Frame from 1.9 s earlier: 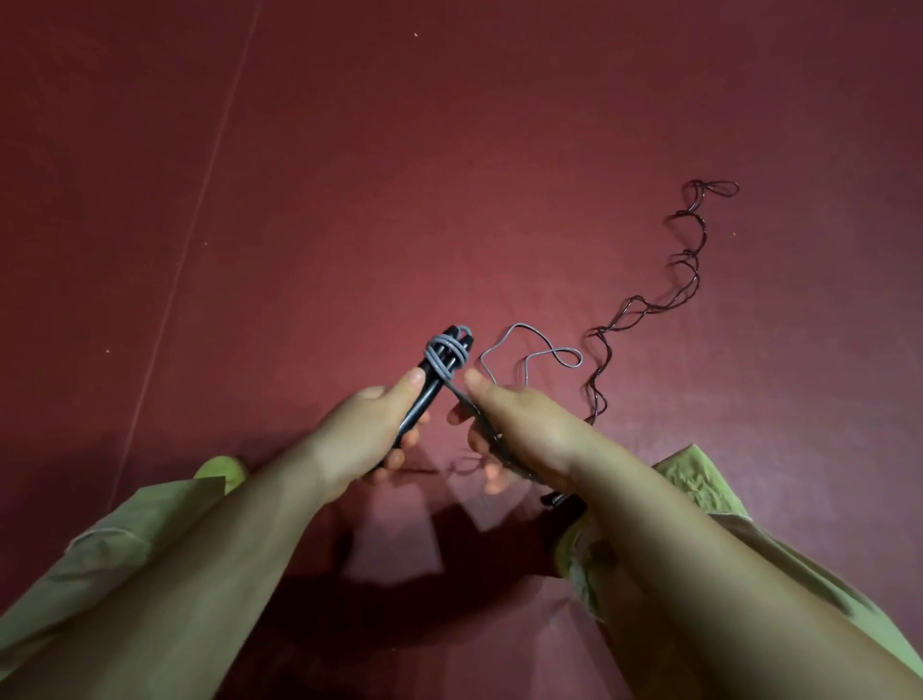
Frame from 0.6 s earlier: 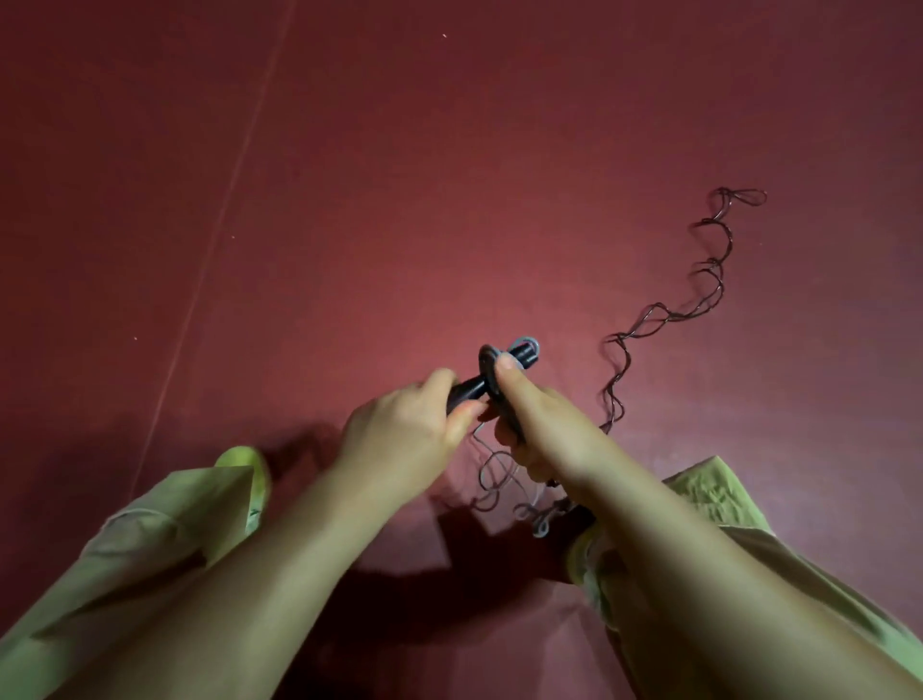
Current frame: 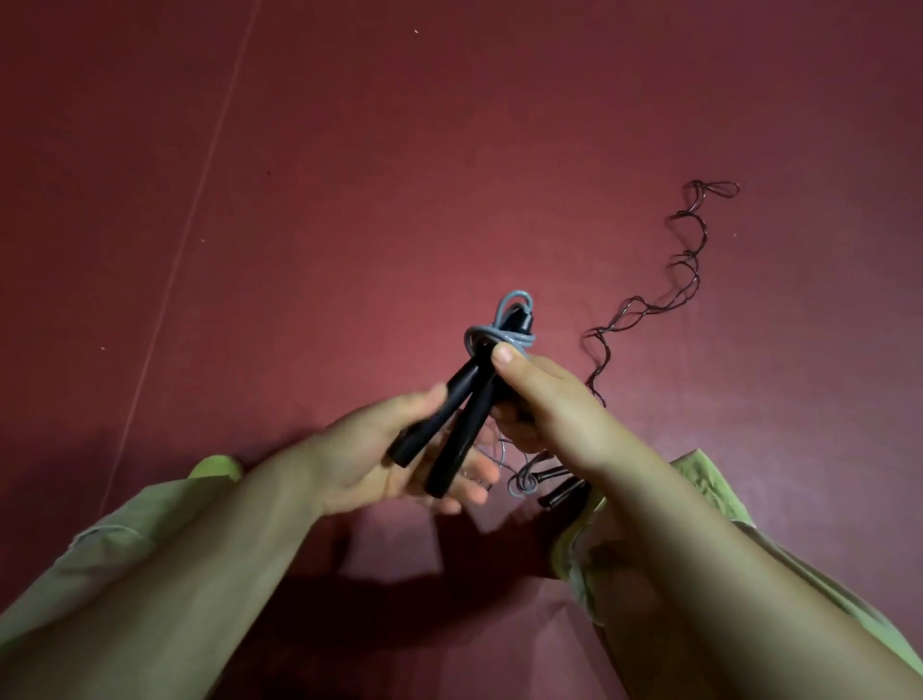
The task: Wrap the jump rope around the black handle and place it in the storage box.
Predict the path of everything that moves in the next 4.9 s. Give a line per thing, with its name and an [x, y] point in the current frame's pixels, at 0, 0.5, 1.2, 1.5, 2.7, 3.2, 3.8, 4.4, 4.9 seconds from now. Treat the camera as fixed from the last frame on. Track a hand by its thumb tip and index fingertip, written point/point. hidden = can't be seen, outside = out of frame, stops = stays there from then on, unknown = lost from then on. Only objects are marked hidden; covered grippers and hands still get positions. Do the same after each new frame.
left hand: [474, 406]/[498, 443] [440, 359]/[457, 424] [479, 439]/[493, 438] [432, 348]/[477, 433] [480, 408]/[447, 392] [486, 438]/[503, 445] [487, 415]/[485, 433] [478, 403]/[463, 407] [478, 410]/[467, 419]
right hand: [489, 349]/[503, 390] [486, 346]/[483, 408] [483, 332]/[479, 396] [493, 330]/[490, 404] [490, 345]/[491, 396] [496, 340]/[502, 382] [505, 344]/[528, 370] [523, 332]/[497, 383] [509, 337]/[477, 385]

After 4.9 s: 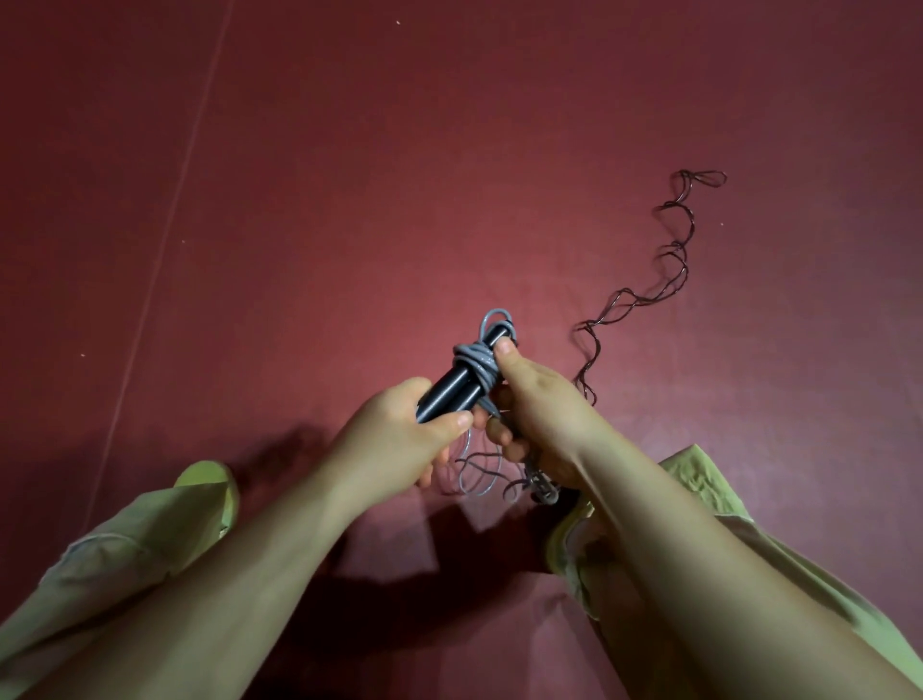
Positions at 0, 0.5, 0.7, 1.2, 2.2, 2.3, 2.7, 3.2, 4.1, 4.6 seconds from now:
gray jump rope with black handles: [467, 381] [478, 394] [482, 381] [479, 367] [480, 380] [482, 376] [469, 367] [460, 377] [477, 378] [470, 369]
left hand: [463, 410]/[452, 420] [474, 420]/[451, 401] [482, 410]/[479, 409] [488, 439]/[476, 435] [479, 431]/[460, 412] [475, 405]/[473, 415] [439, 366]/[447, 410] [454, 399]/[428, 386] [436, 360]/[476, 453] [432, 360]/[449, 433]
right hand: [492, 335]/[462, 385] [480, 344]/[481, 392] [487, 335]/[492, 375] [490, 318]/[464, 374] [487, 352]/[503, 406] [490, 351]/[506, 393] [474, 344]/[461, 395] [481, 336]/[468, 414] [494, 353]/[490, 376] [485, 345]/[477, 403]

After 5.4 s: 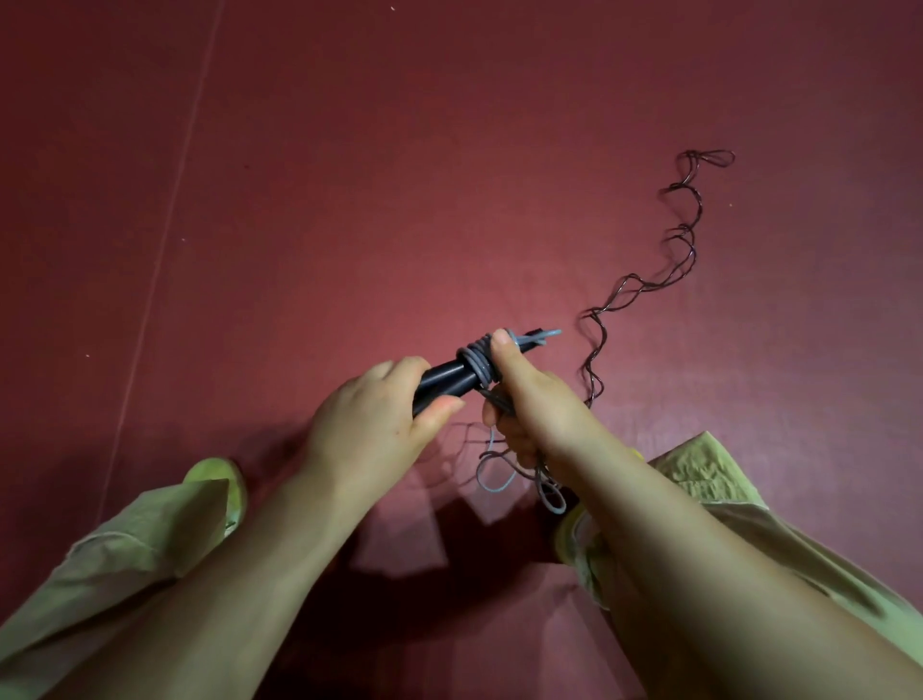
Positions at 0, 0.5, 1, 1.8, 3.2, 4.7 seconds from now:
gray jump rope with black handles: [469, 371] [466, 361] [456, 357] [475, 376] [489, 352] [478, 355]
left hand: [461, 392]/[429, 367] [427, 356]/[476, 421] [432, 353]/[430, 415] [432, 354]/[467, 455] [476, 407]/[492, 437] [466, 394]/[429, 371]
right hand: [487, 328]/[484, 416] [486, 329]/[485, 398] [476, 341]/[467, 408] [490, 342]/[463, 363] [512, 330]/[498, 364] [482, 321]/[508, 384]

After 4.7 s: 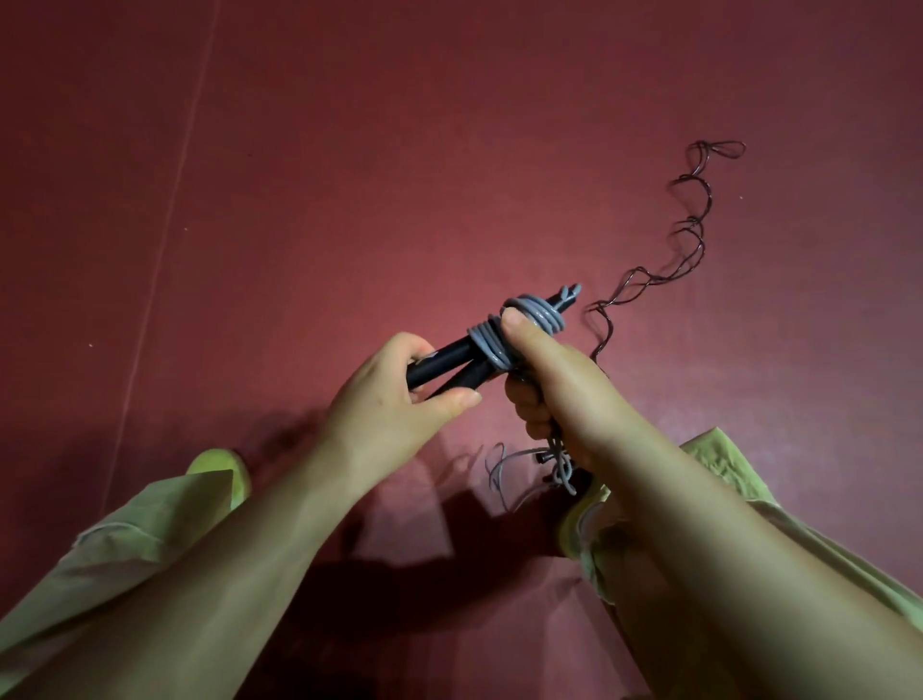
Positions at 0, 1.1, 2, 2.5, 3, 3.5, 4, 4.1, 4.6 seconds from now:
gray jump rope with black handles: [487, 348] [484, 345] [509, 333] [494, 333] [489, 340] [488, 353] [499, 347] [493, 349] [502, 350]
left hand: [475, 387]/[437, 364] [447, 343]/[469, 415] [454, 359]/[511, 419] [450, 345]/[497, 416] [456, 355]/[490, 412] [471, 392]/[443, 381] [452, 350]/[495, 442] [452, 353]/[493, 431] [471, 375]/[450, 413]
right hand: [492, 313]/[518, 377] [500, 319]/[510, 396] [507, 332]/[515, 370] [494, 316]/[515, 376] [492, 327]/[510, 406] [483, 321]/[488, 399] [493, 320]/[509, 392] [499, 323]/[506, 403] [498, 326]/[484, 411]

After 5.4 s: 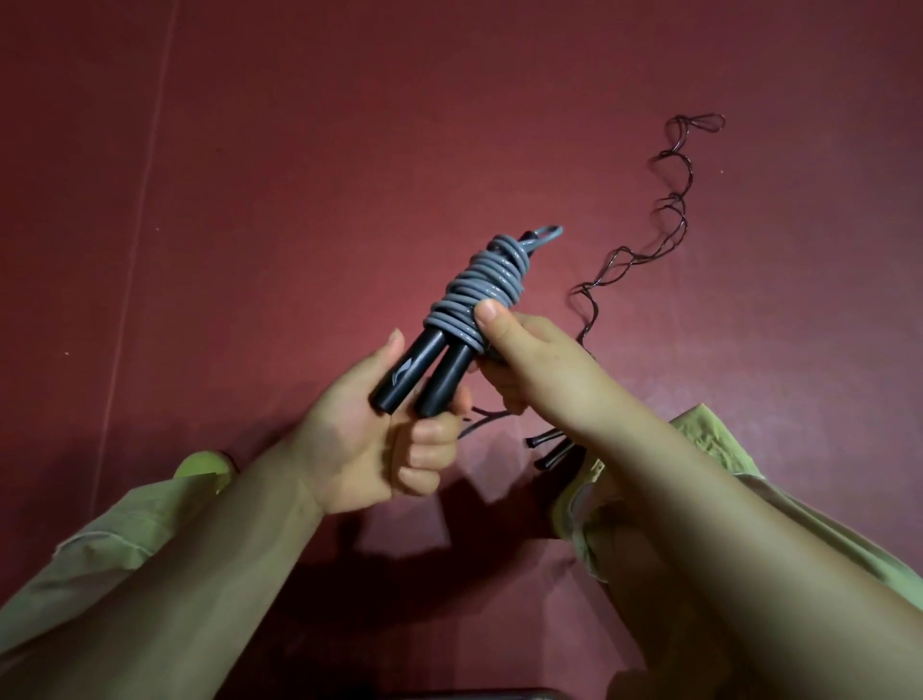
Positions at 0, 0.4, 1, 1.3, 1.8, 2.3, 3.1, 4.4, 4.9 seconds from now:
gray jump rope with black handles: [464, 318] [472, 338] [467, 351] [467, 354] [448, 346] [454, 347] [442, 345] [458, 362] [449, 360]
left hand: [414, 327]/[472, 407] [431, 345]/[458, 417] [464, 415]/[443, 403] [431, 342]/[485, 438] [409, 334]/[443, 408] [440, 377]/[421, 373] [413, 335]/[460, 429] [425, 344]/[508, 446] [421, 346]/[452, 421]
right hand: [467, 299]/[479, 363] [474, 310]/[505, 392] [460, 345]/[497, 373] [465, 354]/[482, 372] [456, 343]/[494, 392] [450, 331]/[466, 385] [458, 305]/[489, 377] [479, 326]/[506, 377] [465, 321]/[473, 401]

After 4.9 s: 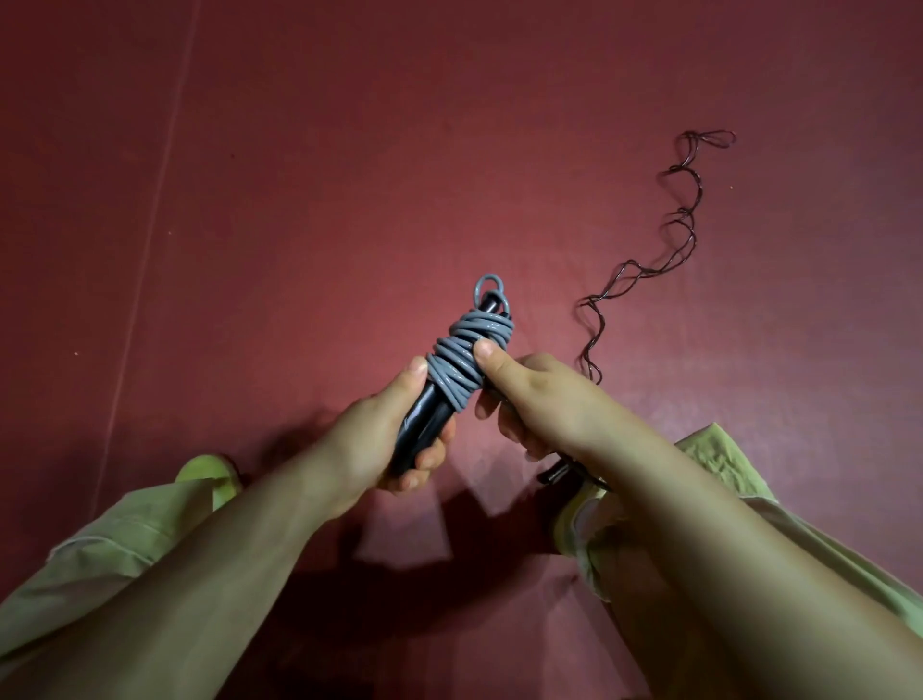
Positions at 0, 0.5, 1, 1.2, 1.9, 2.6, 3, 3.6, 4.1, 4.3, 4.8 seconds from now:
gray jump rope with black handles: [454, 372] [457, 365] [453, 389] [450, 410] [411, 376] [415, 391] [420, 411] [429, 428] [423, 430] [423, 435] [415, 438]
left hand: [426, 358]/[456, 434] [438, 385]/[408, 415] [452, 433]/[408, 409] [460, 454]/[449, 327] [430, 406]/[435, 361] [443, 419]/[439, 374] [444, 439]/[444, 327] [442, 464]/[469, 373] [436, 468]/[463, 375] [432, 469]/[483, 364] [428, 476]/[476, 375]
right hand: [471, 334]/[477, 414] [454, 347]/[447, 383] [503, 440]/[489, 427] [502, 451]/[472, 427] [501, 353]/[501, 359] [485, 328]/[475, 320] [461, 348]/[467, 348] [470, 378]/[471, 350] [459, 373]/[480, 368] [459, 374]/[482, 370] [482, 349]/[464, 371]

